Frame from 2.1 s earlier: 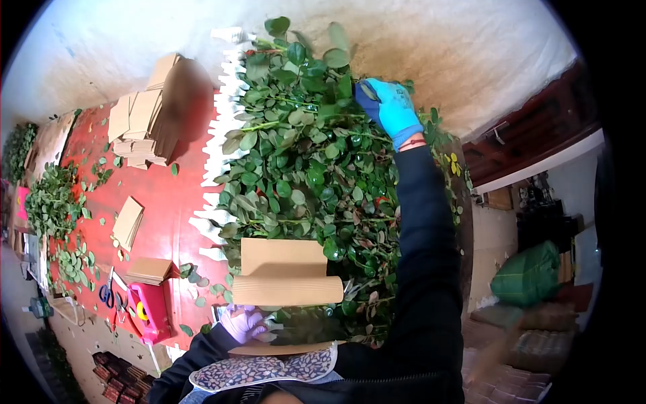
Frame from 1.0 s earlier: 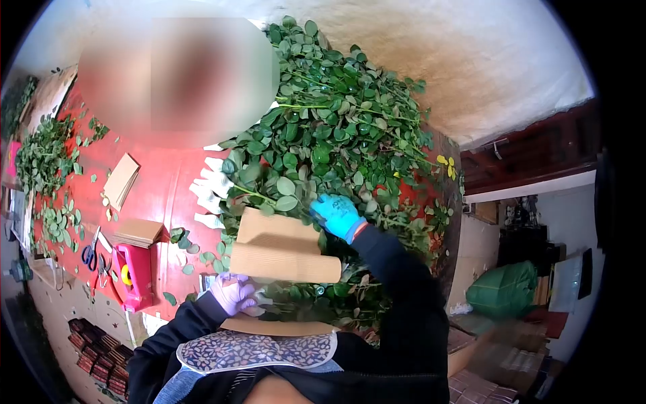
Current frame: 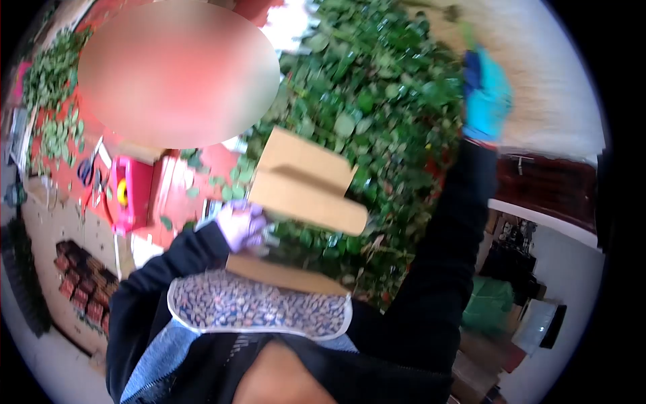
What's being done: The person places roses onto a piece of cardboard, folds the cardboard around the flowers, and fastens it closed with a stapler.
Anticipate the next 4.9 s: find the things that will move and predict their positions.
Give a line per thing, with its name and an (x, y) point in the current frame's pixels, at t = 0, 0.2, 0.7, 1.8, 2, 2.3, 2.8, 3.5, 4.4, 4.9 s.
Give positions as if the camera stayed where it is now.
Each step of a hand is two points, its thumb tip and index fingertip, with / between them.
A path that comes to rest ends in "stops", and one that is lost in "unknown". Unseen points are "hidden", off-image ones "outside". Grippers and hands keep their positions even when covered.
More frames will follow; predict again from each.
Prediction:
leafy rose stem: (464, 30) (413, 159) (324, 210) (317, 225) (311, 220) (308, 213) (305, 221) (302, 224) (300, 229) (300, 222)
white mesh bud sleeve: (295, 20) (318, 128) (269, 197) (266, 209) (264, 207) (266, 202) (268, 203) (272, 214) (237, 233) (230, 235)
left hand: (254, 240)/(263, 226) (256, 237)/(271, 220) (256, 231)/(272, 208) (253, 230)/(276, 215) (249, 232)/(270, 228) (240, 215)/(248, 220) (256, 197)/(252, 199) (261, 215)/(265, 210) (252, 213)/(249, 213) (247, 210)/(244, 210)
right hand: (468, 64)/(470, 45) (440, 178)/(440, 163) (333, 221)/(333, 209) (284, 245)/(289, 221) (288, 226)/(288, 202) (295, 214)/(295, 202) (296, 213)/(299, 207) (291, 225)/(294, 220) (296, 223)/(290, 204) (292, 226)/(291, 217)

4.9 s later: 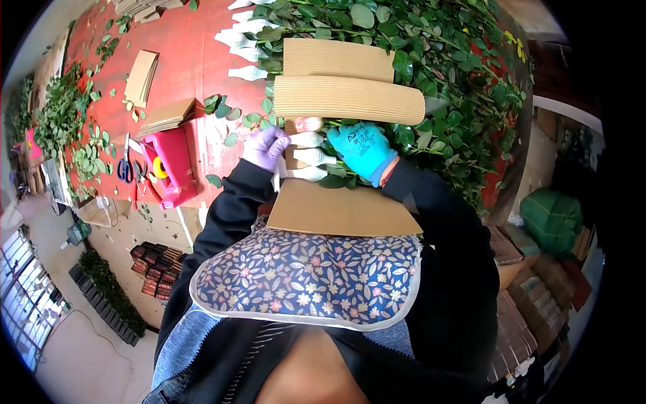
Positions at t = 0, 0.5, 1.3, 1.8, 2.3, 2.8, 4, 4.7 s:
white mesh bud sleeve: (306, 139) (284, 146) hidden hidden hidden hidden hidden hidden
white mesh bud sleeve: (309, 174) (309, 174) (309, 174) (302, 173) (301, 175) (271, 167) hidden hidden
left hand: (288, 139)/(285, 142) (294, 162)/(297, 147) (214, 229)/(210, 232) (278, 177)/(280, 164) (284, 168)/(278, 162) (255, 171)/(252, 164) (300, 192)/(314, 183) (307, 175)/(312, 152)
right hand: (343, 144)/(340, 134) (337, 171)/(349, 164) (340, 161)/(348, 158) (330, 173)/(332, 169) (329, 174)/(331, 170) (328, 176)/(329, 171) (329, 159)/(331, 157) (333, 151)/(339, 143)

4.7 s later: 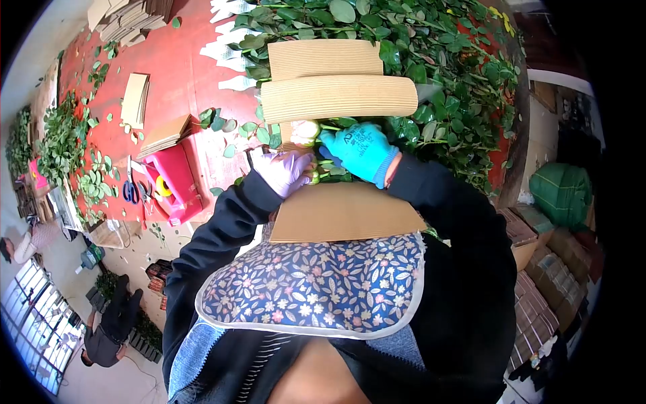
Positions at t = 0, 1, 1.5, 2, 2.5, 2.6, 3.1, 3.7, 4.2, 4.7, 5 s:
leafy rose stem: (341, 133) (341, 137) (346, 133) (342, 135) (343, 135) (344, 134) (335, 142) (347, 141) (346, 161) (346, 117) (340, 116)
left hand: (308, 178)/(311, 155) (302, 179)/(306, 163) (305, 179)/(310, 161) (302, 180)/(311, 159) (301, 175)/(309, 155) (303, 173)/(310, 153) (302, 178)/(308, 147) (311, 174)/(309, 137) stops
right hand: (331, 152)/(336, 142) (324, 148)/(332, 141) (332, 142)/(325, 123) (324, 138)/(322, 130) (327, 139)/(327, 134) (328, 139)/(326, 134) (317, 150)/(317, 135) (322, 134)/(324, 128) (325, 161)/(327, 153) (321, 120)/(317, 107) (326, 118)/(322, 111)

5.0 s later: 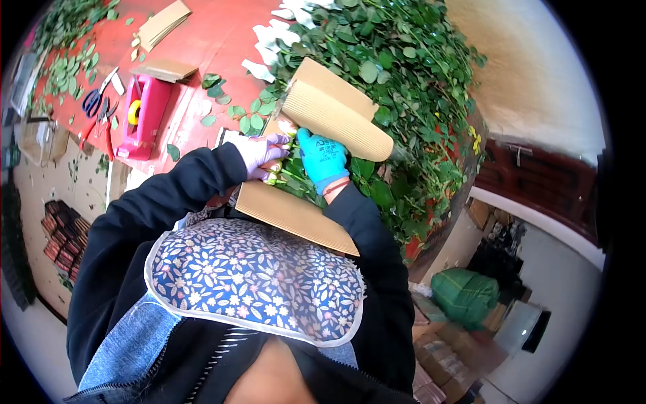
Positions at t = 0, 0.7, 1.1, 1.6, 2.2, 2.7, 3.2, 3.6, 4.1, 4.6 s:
large corrugated cardboard wrap: (334, 124) (334, 124) (334, 124) (334, 124) (334, 124) (334, 124) (334, 124) (334, 124) (315, 173) (300, 183)
leafy rose stem: (321, 147) (318, 150) (318, 157) (339, 161) (339, 161) (339, 161) (339, 161) (339, 161) hidden hidden
left hand: (263, 176)/(287, 153) (273, 159)/(292, 142) (276, 162)/(297, 146) (273, 161)/(291, 144) (274, 168)/(292, 143) (274, 171)/(292, 145) (273, 172)/(293, 146) (274, 172)/(291, 147) (278, 164)/(294, 147) (221, 136)/(237, 128)
right hand: (308, 143)/(308, 136) (310, 144)/(311, 132) (310, 161)/(308, 137) (363, 199)/(368, 190) (369, 191)/(375, 192) (392, 190)/(391, 188) (384, 181)/(390, 181) (387, 125)/(374, 124) (383, 152)/(365, 130) (292, 186)/(295, 160)

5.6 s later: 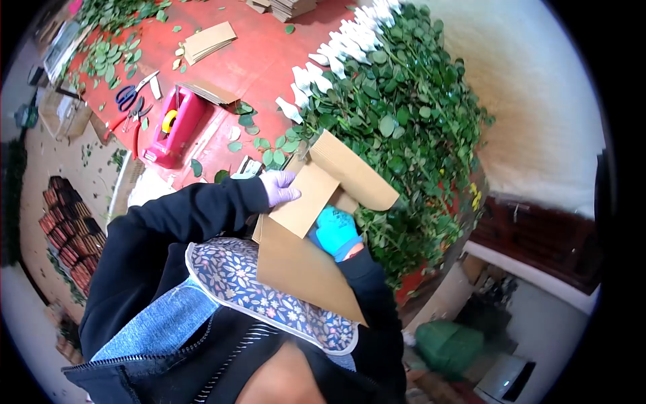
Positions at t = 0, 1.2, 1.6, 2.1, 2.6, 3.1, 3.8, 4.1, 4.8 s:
large corrugated cardboard wrap: (321, 230) (313, 223) (312, 225) (304, 225) (303, 220) (320, 196) (326, 206) stops
small cardboard divider: (305, 199) (300, 192) (303, 194) (300, 194) (300, 193) (304, 184) (312, 195) stops
leafy rose stem: hidden hidden hidden hidden hidden hidden (430, 77) (424, 85) (347, 222)
left hand: (300, 193)/(304, 189) (279, 198)/(282, 183) (280, 200)/(300, 171) (280, 198)/(297, 166) (290, 203)/(304, 159) (287, 196)/(302, 154) (291, 210)/(305, 169) (294, 207)/(309, 170) (298, 188)/(310, 172)
right hand: (310, 224)/(313, 217) (301, 213)/(306, 184) (306, 213)/(309, 186) (305, 213)/(307, 188) (304, 212)/(308, 189) (299, 230)/(301, 220) (430, 81)/(439, 71) (435, 93)/(435, 88) (383, 238)/(379, 220)

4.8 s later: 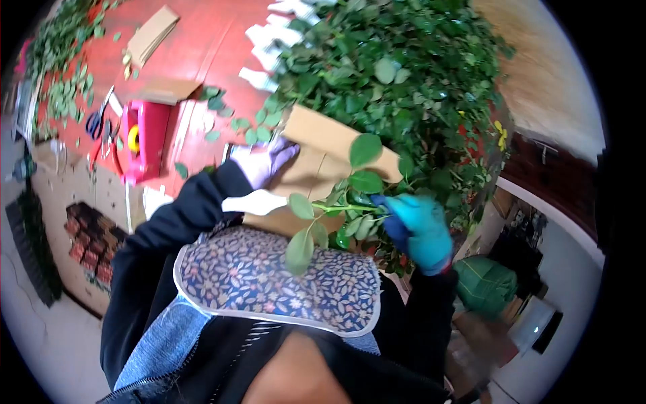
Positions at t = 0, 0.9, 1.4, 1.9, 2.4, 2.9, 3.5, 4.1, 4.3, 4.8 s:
leafy rose stem: (343, 207) (334, 218) stops
leafy rose stem: hidden hidden (427, 23) (403, 33) (355, 96) (364, 87) (371, 84) stops
leafy rose stem: hidden hidden hidden hidden hidden outside outside (420, 16) outside (445, 22)
left hand: (283, 170)/(295, 148) (280, 206)/(290, 147) (278, 206)/(291, 151) (280, 207)/(289, 149) (277, 206)/(288, 150) (277, 207)/(286, 154) (279, 209)/(286, 158) (284, 208)/(289, 152) (281, 205)/(289, 154) (280, 203)/(289, 152)
right hand: (388, 221)/(382, 200) (402, 49)/(398, 31) (406, 59)/(405, 43) (401, 26)/(407, 16) (356, 98)/(354, 82) (366, 92)/(360, 83) outside (409, 27)/(409, 26) (466, 9)/outside (444, 42)/(436, 20)

